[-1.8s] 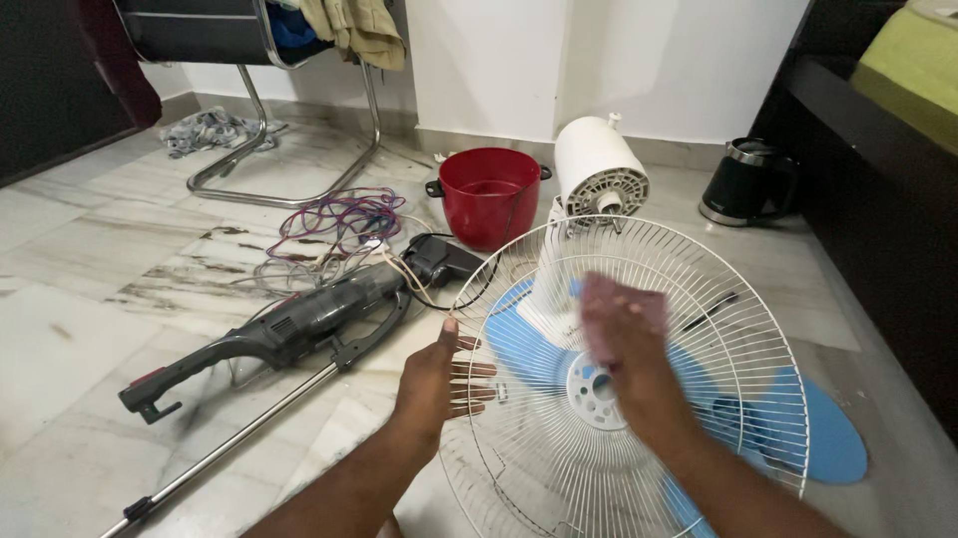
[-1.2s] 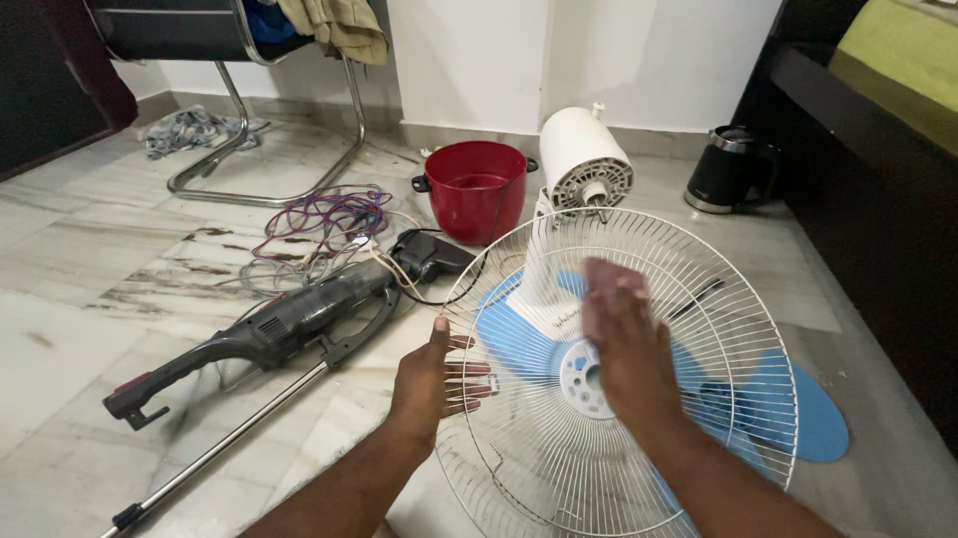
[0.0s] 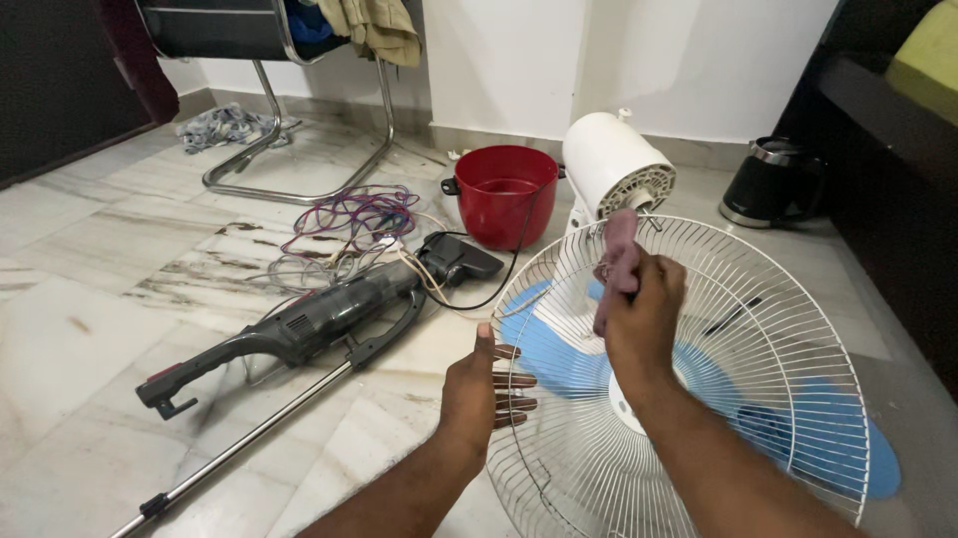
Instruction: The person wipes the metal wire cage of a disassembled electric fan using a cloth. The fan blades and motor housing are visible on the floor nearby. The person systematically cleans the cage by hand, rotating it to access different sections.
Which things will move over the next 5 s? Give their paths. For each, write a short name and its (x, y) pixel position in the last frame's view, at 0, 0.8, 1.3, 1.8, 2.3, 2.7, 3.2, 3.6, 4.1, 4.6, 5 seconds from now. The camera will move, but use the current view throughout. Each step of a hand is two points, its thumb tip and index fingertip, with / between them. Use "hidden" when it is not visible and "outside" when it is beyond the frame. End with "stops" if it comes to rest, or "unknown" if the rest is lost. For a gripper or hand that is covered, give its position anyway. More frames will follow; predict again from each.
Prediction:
white wire fan cage: (663, 396) (661, 396) (666, 396) (660, 396) (657, 400) (660, 397) (657, 402) (656, 396) (640, 396) (636, 399) (633, 398)
mauve cleaning cloth: (617, 266) (514, 460) (522, 343) (513, 480) (536, 517) (537, 512) (568, 532) (536, 518) (704, 523) outside (758, 487)
left hand: (480, 326)/(519, 356) (475, 328)/(517, 357) (484, 332)/(520, 370) (478, 326)/(517, 360) (477, 326)/(514, 358) (485, 329)/(518, 360) (485, 329)/(518, 362) (476, 323)/(507, 356) (467, 315)/(498, 348) stops
right hand: (611, 278)/(624, 247) (522, 475)/(497, 429) (517, 333)/(514, 318) (523, 506)/(512, 478) (545, 526)/(551, 515) (543, 537)/(537, 531) (577, 532)/(568, 530) (534, 514)/(526, 520) (657, 483)/(663, 491) (579, 441)/(572, 444) (725, 384)/(723, 386)

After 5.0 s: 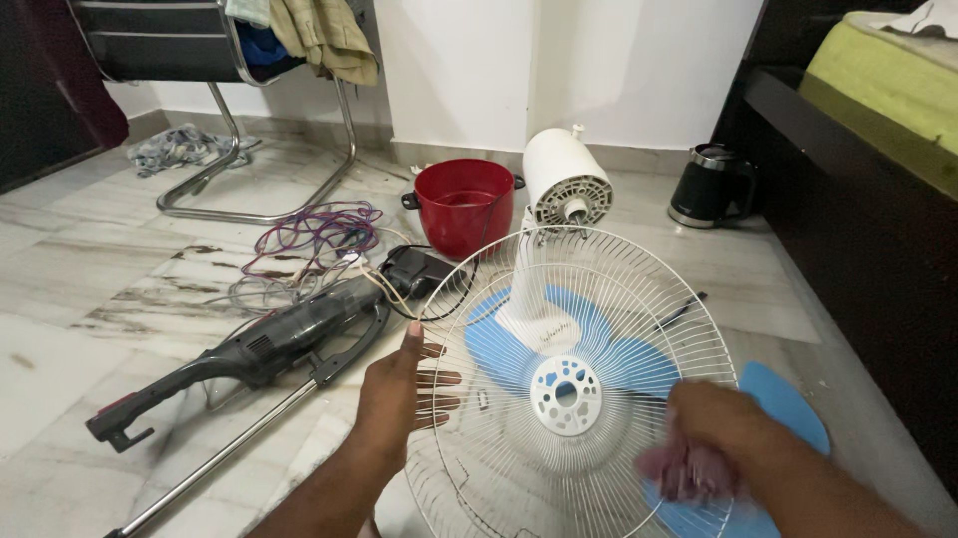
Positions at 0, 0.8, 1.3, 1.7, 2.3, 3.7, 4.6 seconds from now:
mauve cleaning cloth: (686, 466) (692, 459) (673, 368) (676, 431) (532, 394) (606, 416) (620, 314)
left hand: (411, 325)/(442, 356) (413, 325)/(444, 355) (419, 325)/(447, 357) (420, 329)/(449, 359) (423, 331)/(455, 363) (423, 332)/(453, 366) (433, 332)/(462, 365)
right hand: (653, 373)/(653, 376) (681, 425)/(675, 440) (669, 353)/(661, 362) (671, 415)/(662, 422) (539, 428)/(525, 411) (581, 411)/(583, 396) (608, 307)/(609, 300)

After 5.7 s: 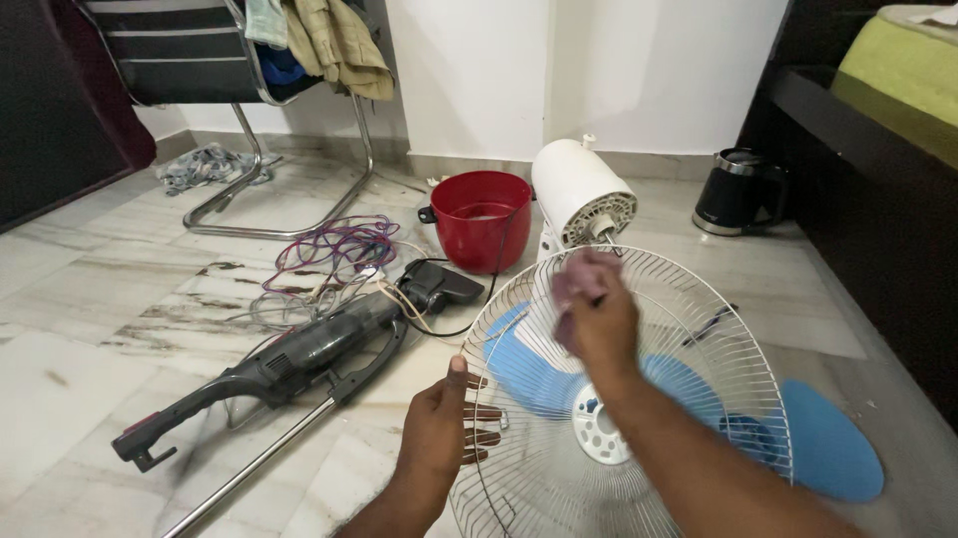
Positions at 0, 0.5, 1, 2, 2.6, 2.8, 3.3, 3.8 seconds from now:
mauve cleaning cloth: (584, 290) (560, 304) (483, 431) (524, 360) (493, 333) (478, 382) (490, 363) (493, 382)
right hand: (568, 293)/(573, 281) (575, 290)/(570, 277) (493, 399)/(478, 374) (568, 342)/(563, 328) (473, 362)/(480, 323) (465, 407)/(463, 370) (482, 384)/(475, 365) (488, 399)/(476, 385)

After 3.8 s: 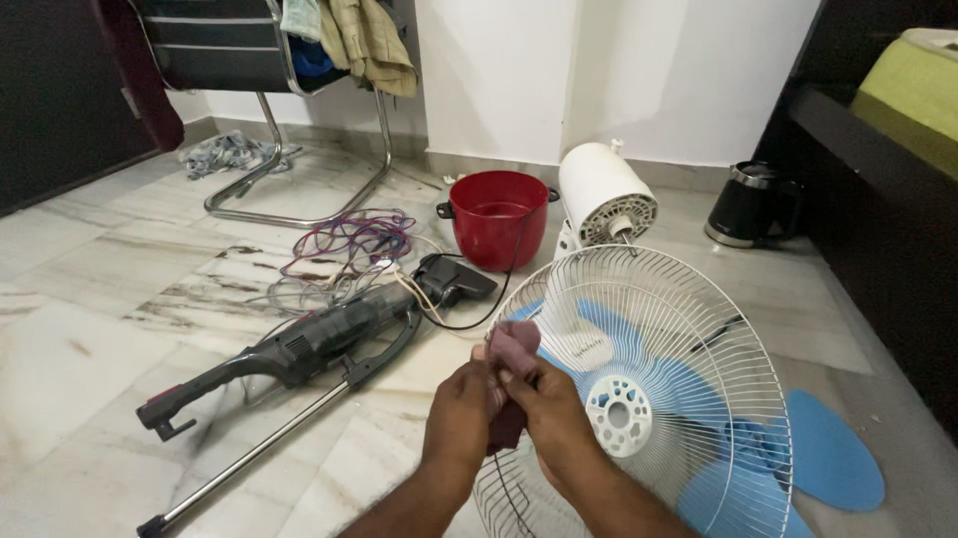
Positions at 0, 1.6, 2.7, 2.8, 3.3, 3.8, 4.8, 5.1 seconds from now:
white wire fan cage: (626, 412) (612, 399) (596, 376) (597, 376) (598, 375) (595, 384) (662, 392) (659, 393)
mauve cleaning cloth: (510, 369) (522, 520) (543, 500) (521, 490) (636, 476) (693, 346) (631, 274) (530, 315)
left hand: (475, 353)/(499, 394) (456, 343)/(482, 361) (467, 330)/(482, 329) (471, 332)/(482, 329) (481, 339)/(481, 329) (469, 349)/(484, 348) (502, 356)/(516, 368) (497, 354)/(513, 365)
right hand: (505, 384)/(493, 371) (543, 537)/outside (546, 524)/(543, 512) (528, 525)/(520, 512) (632, 467)/(623, 459) (716, 322)/(696, 326) (621, 314)/(625, 270) (539, 364)/(519, 319)

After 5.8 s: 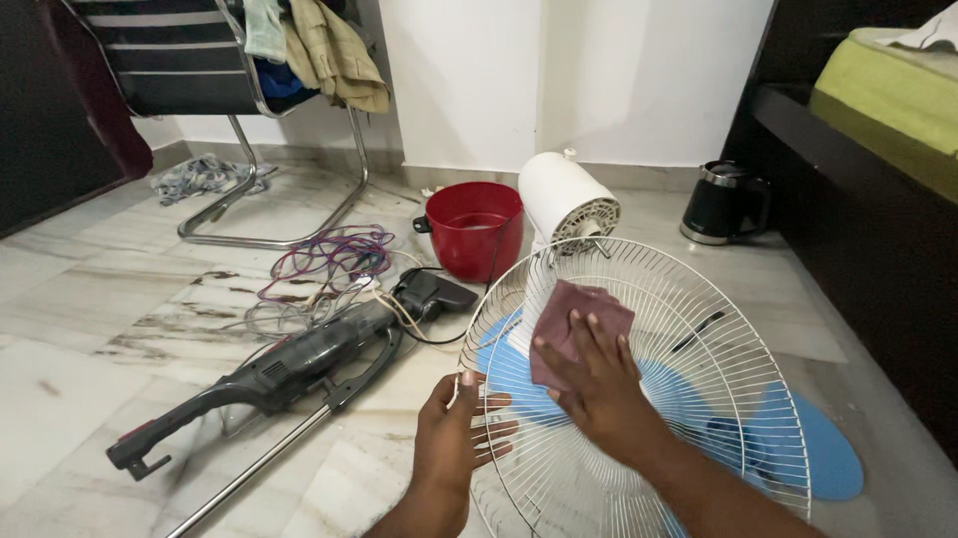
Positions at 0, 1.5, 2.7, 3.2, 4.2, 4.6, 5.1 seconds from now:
white wire fan cage: (627, 408) (630, 402) (679, 391) (641, 391) (618, 417) (613, 427) (611, 425)
mauve cleaning cloth: (578, 327) (729, 278) (635, 219) (507, 269) (483, 311) (605, 270) (473, 325)
left hand: (466, 368)/(484, 384) (470, 360)/(488, 380) (464, 340)/(491, 362) (433, 339)/(463, 358) (426, 347)/(449, 338) (431, 359)/(439, 334) (424, 359)/(443, 337)
right hand: (565, 364)/(554, 327) (703, 323)/(725, 285) (605, 244)/(634, 194) (503, 313)/(499, 251) (495, 349)/(460, 327) (629, 267)/(626, 256) (454, 377)/(440, 326)

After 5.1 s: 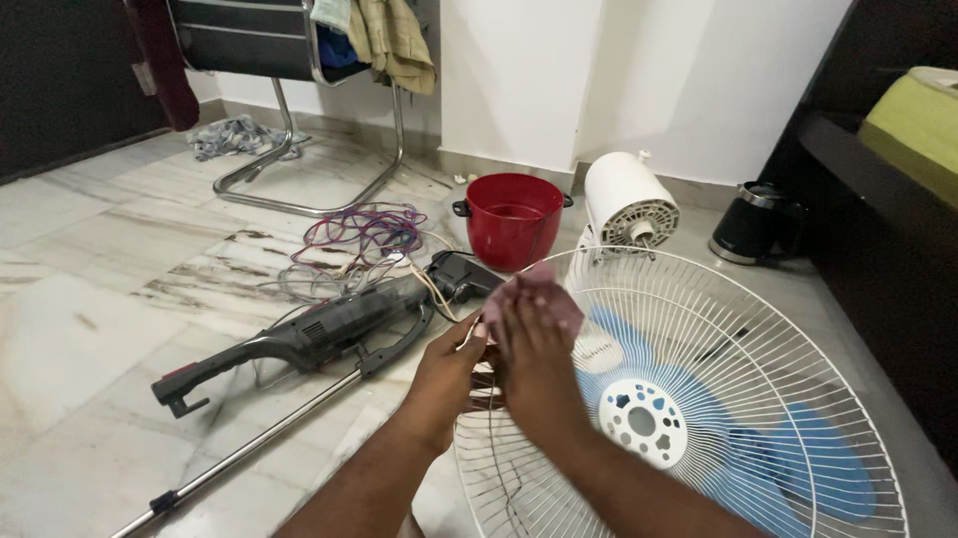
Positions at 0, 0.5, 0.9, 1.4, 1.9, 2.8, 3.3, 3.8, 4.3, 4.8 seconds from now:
white wire fan cage: (659, 417) (657, 422) (653, 423) (656, 461) (577, 501) (576, 497) (585, 477) (603, 494) (594, 494) (592, 469)
mauve cleaning cloth: (531, 308) (581, 280) (485, 374) (476, 423) (520, 473) (638, 422) (689, 453) (704, 469) (687, 461) (678, 437)
left hand: (482, 333)/(498, 316) (485, 335)/(494, 312) (480, 330)/(492, 316) (480, 345)/(496, 335) (440, 399)/(449, 415) (438, 410)/(441, 427) (435, 401)/(450, 410) (433, 402)/(435, 420) (435, 407)/(446, 399) (451, 383)/(456, 377)
right hand: (507, 355)/(500, 304) (565, 312)/(554, 288) (489, 413)/(480, 378) (508, 484)/(469, 445) (538, 500)/(530, 500) (652, 434)/(634, 425) (711, 440)/(702, 448) (718, 472)/(713, 454) (705, 460)/(701, 456) (694, 456)/(698, 433)

